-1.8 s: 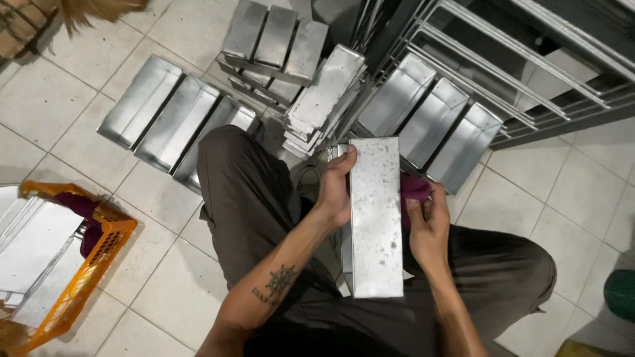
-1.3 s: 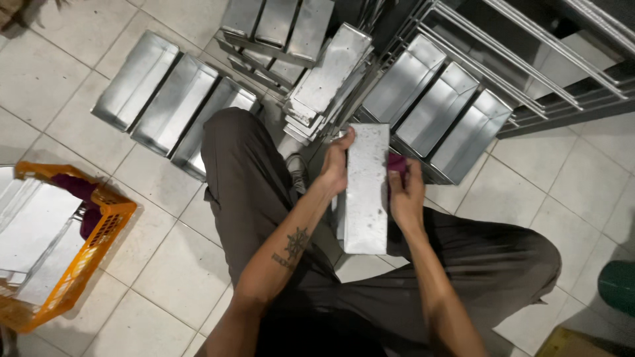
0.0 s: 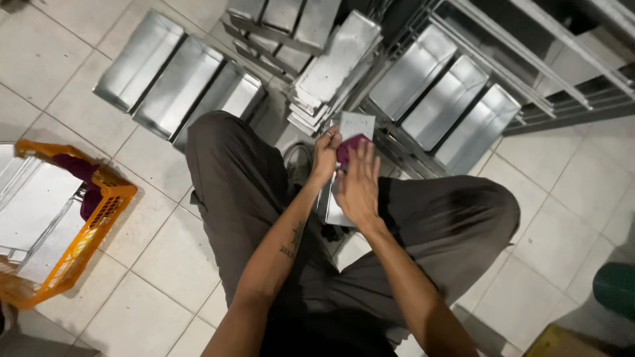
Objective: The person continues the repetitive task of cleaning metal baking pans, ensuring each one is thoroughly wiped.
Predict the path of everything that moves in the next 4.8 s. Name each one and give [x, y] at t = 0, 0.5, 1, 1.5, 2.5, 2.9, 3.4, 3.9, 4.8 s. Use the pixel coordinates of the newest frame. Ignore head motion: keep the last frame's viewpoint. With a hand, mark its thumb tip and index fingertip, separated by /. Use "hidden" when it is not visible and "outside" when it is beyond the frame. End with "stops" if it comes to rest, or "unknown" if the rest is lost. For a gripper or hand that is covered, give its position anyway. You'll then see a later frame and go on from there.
three-compartment metal loaf pan: [345, 171] [343, 166] [344, 163] [342, 164] [341, 164] [343, 164] [342, 163] [338, 164] [335, 163]
purple cleaning cloth: [350, 150] [344, 157] [341, 166] [344, 168] [345, 131] [341, 187] [341, 176] [345, 129] [349, 140]
left hand: [345, 135]/[348, 127] [336, 136]/[341, 128] [336, 135]/[341, 128] [335, 138]/[341, 138] [337, 134]/[345, 138] [336, 137]/[337, 134] [336, 134]/[336, 137] [330, 131]/[339, 129] [324, 129]/[325, 129]
right hand: [342, 178]/[350, 154] [341, 185]/[342, 157] [345, 193]/[340, 168] [346, 190]/[342, 167] [341, 159]/[341, 129] [339, 210]/[341, 183] [338, 200]/[340, 171] [335, 151]/[352, 124] [330, 165]/[362, 127]

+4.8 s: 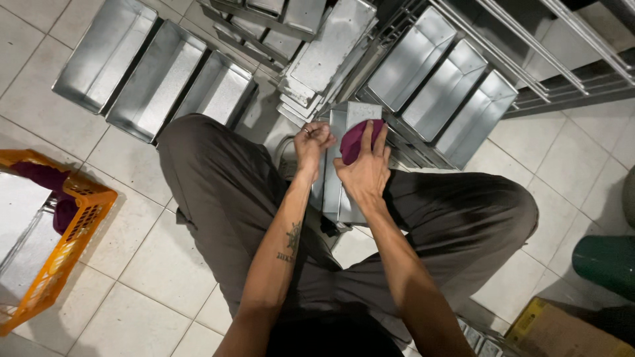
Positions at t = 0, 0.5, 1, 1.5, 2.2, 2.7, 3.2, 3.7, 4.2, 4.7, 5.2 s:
three-compartment metal loaf pan: [343, 164] [359, 162] [394, 144] [424, 107] [421, 75] [430, 80] [445, 82] [475, 89] [509, 107] [547, 105] [528, 112]
purple cleaning cloth: [359, 140] [396, 139] [542, 130] [620, 68] [327, 90] [336, 86] [318, 183] [304, 175] [310, 169] [349, 168] [303, 214]
left hand: [329, 127]/[330, 127] [324, 125]/[326, 129] [309, 114]/[290, 99] [285, 96]/[262, 52] [283, 54]/outside [293, 63]/outside [315, 101]/outside [326, 137]/[226, 20] [351, 141]/outside [379, 160]/outside [351, 163]/outside
right hand: [339, 168]/[372, 126] [378, 168]/[412, 126] [510, 158]/[522, 134] outside/[628, 53] [324, 144]/[332, 114] [331, 155]/[332, 114] [304, 210]/[320, 227] [312, 203]/[304, 210] [320, 211]/[297, 196] [349, 184]/[342, 162] [310, 195]/[287, 177]

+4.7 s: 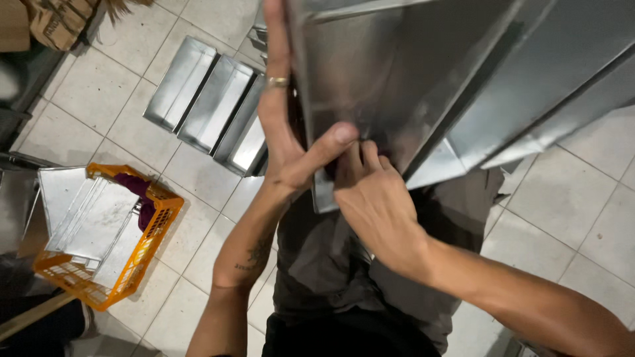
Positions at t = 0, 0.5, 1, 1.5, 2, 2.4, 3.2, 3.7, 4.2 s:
three-compartment metal loaf pan: [476, 79] [479, 90] [495, 82] [511, 68] [507, 79] [551, 78] [541, 80] stops
purple cleaning cloth: [359, 162] [320, 202] [315, 42] [341, 21] [307, 42] [334, 51] [351, 58] [330, 103] [337, 101]
left hand: [348, 134]/[266, 9] [333, 141]/[271, 18] [330, 136]/[271, 4] [343, 119]/outside [338, 116]/outside [357, 89]/outside [360, 88]/outside [303, 98]/outside [320, 47]/outside
right hand: [360, 176]/[352, 156] [326, 186]/[305, 171] [308, 119]/[320, 84] [332, 100]/[329, 57] [310, 103]/[292, 48] [308, 93]/[307, 79] [393, 54]/[405, 6] [334, 78]/[321, 88] [331, 141]/[318, 133]

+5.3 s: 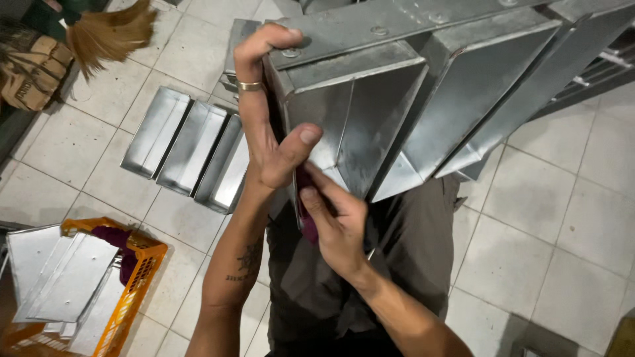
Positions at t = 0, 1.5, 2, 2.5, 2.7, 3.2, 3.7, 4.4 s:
three-compartment metal loaf pan: [446, 107] [442, 103] [426, 96] [450, 99] [448, 106] [435, 108] [429, 98] [443, 95]
purple cleaning cloth: [307, 210] [389, 145] [464, 119] [379, 192] [438, 100] [513, 36] [392, 166] [392, 150]
left hand: [312, 132]/[292, 49] [304, 125]/[294, 38] [304, 124]/[284, 45] [301, 137]/[284, 48] [303, 141]/[290, 53] [300, 127]/[282, 32] [298, 118]/[281, 24] [299, 122]/[287, 35]
right hand: [307, 196]/[308, 167] [399, 180]/[371, 180] [509, 101]/[536, 90] [381, 191]/[372, 191] [411, 145]/[430, 103] [465, 90]/[434, 68] [406, 177]/[389, 175] [388, 121]/[383, 113]

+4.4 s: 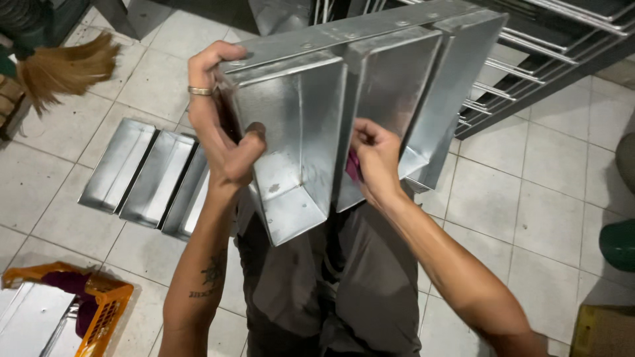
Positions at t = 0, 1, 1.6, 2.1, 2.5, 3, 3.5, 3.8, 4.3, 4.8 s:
three-compartment metal loaf pan: [382, 114] [378, 124] [387, 127] [369, 123] [349, 127] [339, 127] [348, 117] [337, 114] stops
purple cleaning cloth: [353, 166] [381, 80] [454, 98] [439, 122] [440, 130] [419, 128] [386, 161] [372, 182] [390, 164] [417, 137]
left hand: [260, 144]/[242, 69] [257, 149]/[238, 71] [265, 154]/[244, 62] [219, 128]/[203, 39] [173, 107]/[167, 4] [437, 129]/[341, 107] [440, 78]/[406, 78] [404, 57]/[397, 79] [431, 58]/[389, 62] [440, 64]/[385, 72]
right hand: [347, 140]/[342, 133] [378, 96]/[373, 82] [450, 98]/[448, 87] [445, 131]/[433, 151] [405, 126]/[430, 156] [401, 132]/[408, 137] [387, 173]/[388, 184] [382, 195]/[376, 194] [403, 195]/[400, 185] [421, 183]/[418, 157]

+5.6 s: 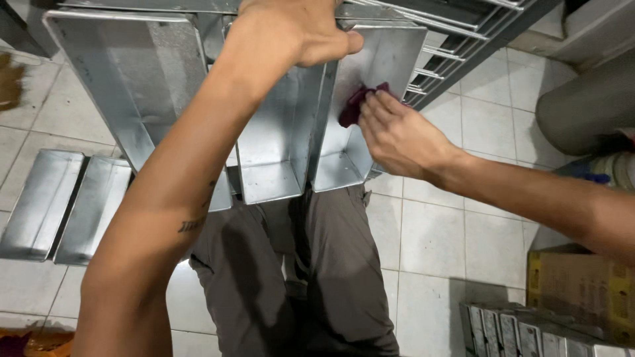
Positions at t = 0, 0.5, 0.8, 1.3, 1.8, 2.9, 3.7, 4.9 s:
three-compartment metal loaf pan: [276, 109] [274, 105] [278, 101] [275, 103] [274, 103] [266, 102] [224, 74] [250, 98]
purple cleaning cloth: [361, 103] [374, 92] [355, 71] [372, 35] [364, 39] [333, 144] [406, 115] [383, 109]
left hand: [354, 44]/[323, 44] [365, 31]/[308, 17] [378, 9]/[323, 31] [376, 8]/[339, 4] [375, 9]/[310, 37] [365, 50]/[335, 42] [251, 120]/[261, 89] [203, 130]/[152, 98]
right hand: [369, 149]/[358, 121] [375, 115]/[368, 101] [370, 78]/[376, 72] [388, 30]/[392, 24] [353, 48]/[367, 48] [336, 160]/[330, 165] [458, 77]/[390, 83] [367, 127]/[363, 105]

